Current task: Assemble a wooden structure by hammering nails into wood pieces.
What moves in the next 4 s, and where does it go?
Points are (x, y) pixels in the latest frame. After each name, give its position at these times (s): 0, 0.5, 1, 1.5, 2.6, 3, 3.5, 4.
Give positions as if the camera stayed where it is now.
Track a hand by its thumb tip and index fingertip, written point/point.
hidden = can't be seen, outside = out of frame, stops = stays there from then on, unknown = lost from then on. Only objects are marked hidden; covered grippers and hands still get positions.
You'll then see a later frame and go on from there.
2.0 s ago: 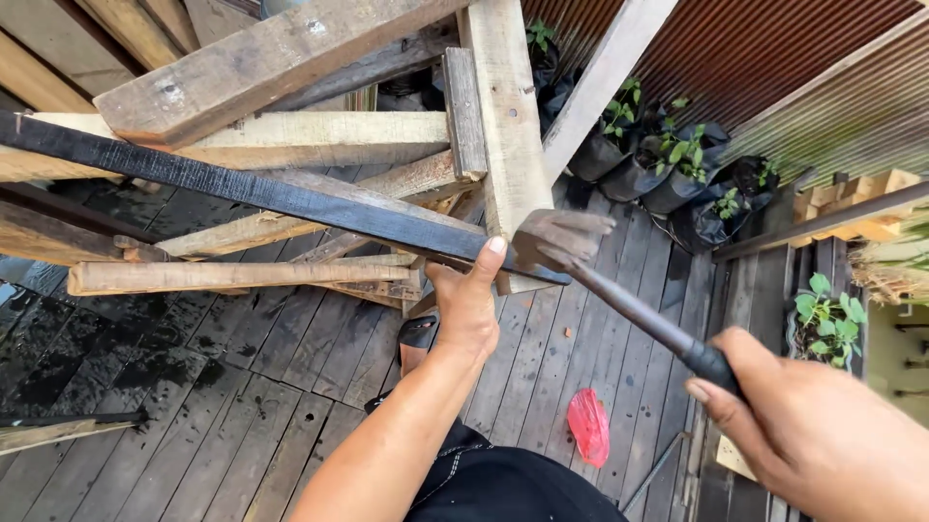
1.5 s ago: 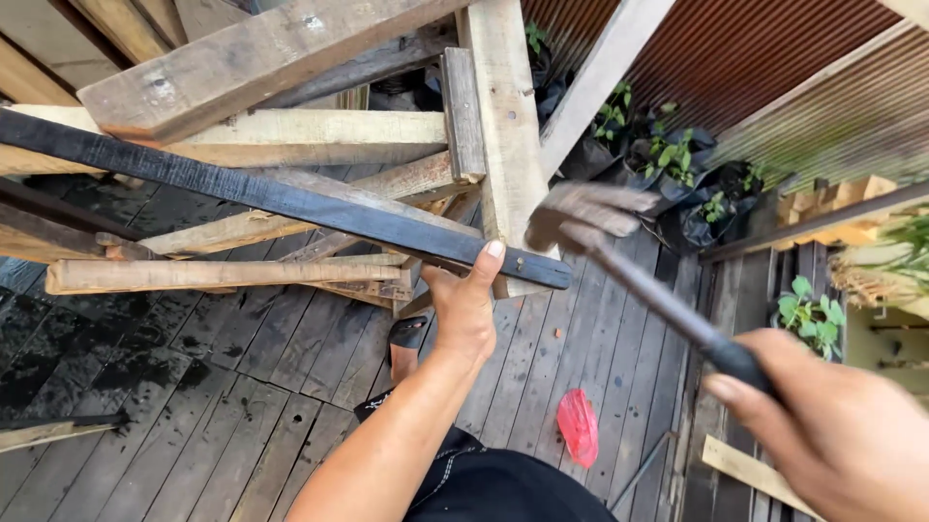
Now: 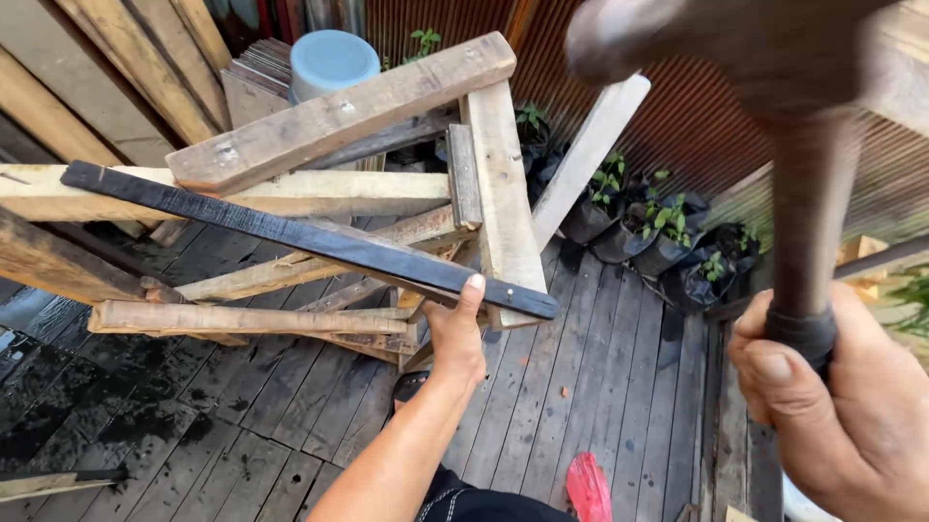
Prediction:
claw hammer with black grip: (806, 203) (639, 316) (615, 318) (640, 298) (857, 258) (863, 287) (882, 370) (620, 339)
right hand: (735, 353)/(736, 337) (687, 436)/(698, 404) (677, 415)/(699, 402) (694, 409)/(713, 396) (755, 371)/(755, 354) (748, 392)/(750, 378) (792, 398)/(790, 386) (657, 411)/(677, 386)

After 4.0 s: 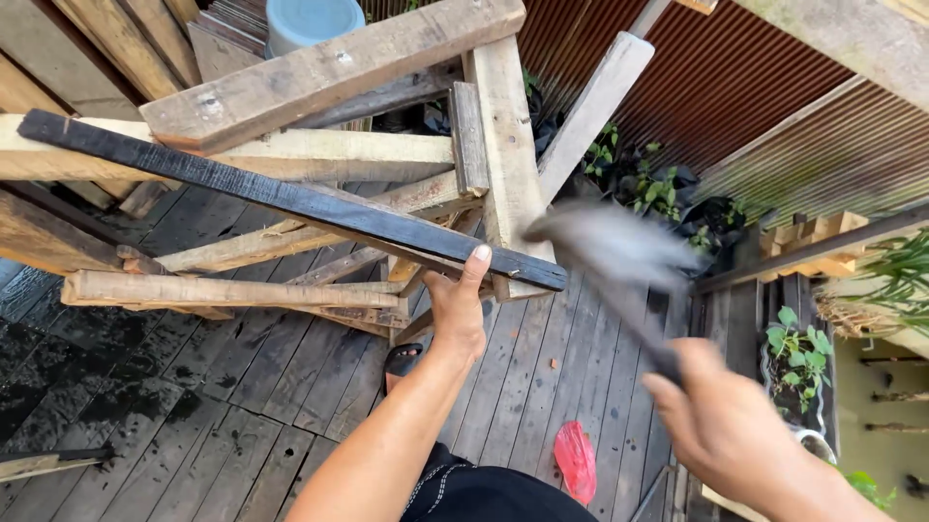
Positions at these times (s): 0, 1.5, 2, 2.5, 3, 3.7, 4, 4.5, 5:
claw hammer with black grip: (624, 307) (591, 340) (615, 312) (643, 386) (618, 474) (595, 396) (589, 351) (577, 277) (529, 200)
long black wooden slat: (293, 199) (303, 191) (302, 192) (322, 178) (344, 169) (339, 176) (352, 185) (361, 193) (376, 207)
left hand: (483, 255)/(450, 252) (478, 243)/(452, 239) (477, 242)/(448, 241) (478, 216)/(468, 215) (481, 202)/(464, 210) (482, 201)/(470, 212) (472, 203)/(473, 211) (467, 211)/(462, 207) (465, 219)/(469, 217)
right hand: (661, 379)/(681, 354) (630, 401)/(646, 368) (636, 394)/(645, 391) (631, 439)/(627, 444) (607, 516)/outside (589, 432)/(590, 443) (590, 383)/(599, 398) (572, 318)/(573, 308) (519, 246)/(514, 234)

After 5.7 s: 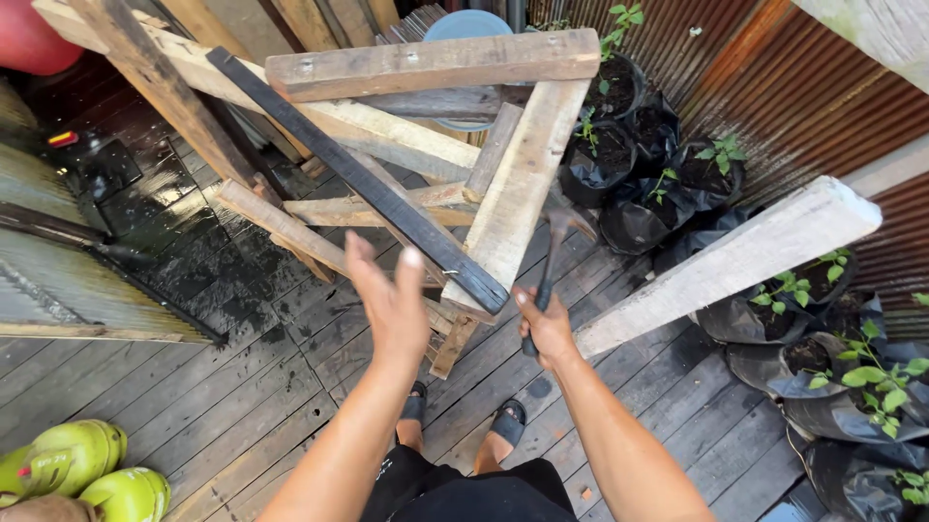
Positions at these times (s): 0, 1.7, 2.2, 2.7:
claw hammer with black grip: (550, 268) (584, 390) (547, 427) (506, 468)
long black wooden slat: (359, 178) (376, 168) (425, 194) (362, 158)
left hand: (419, 257)/(365, 235) (439, 268)/(456, 215) (432, 202)/(432, 179) (383, 218)/(403, 165)
right hand: (518, 296)/(527, 295) (561, 422)/(577, 430) unknown

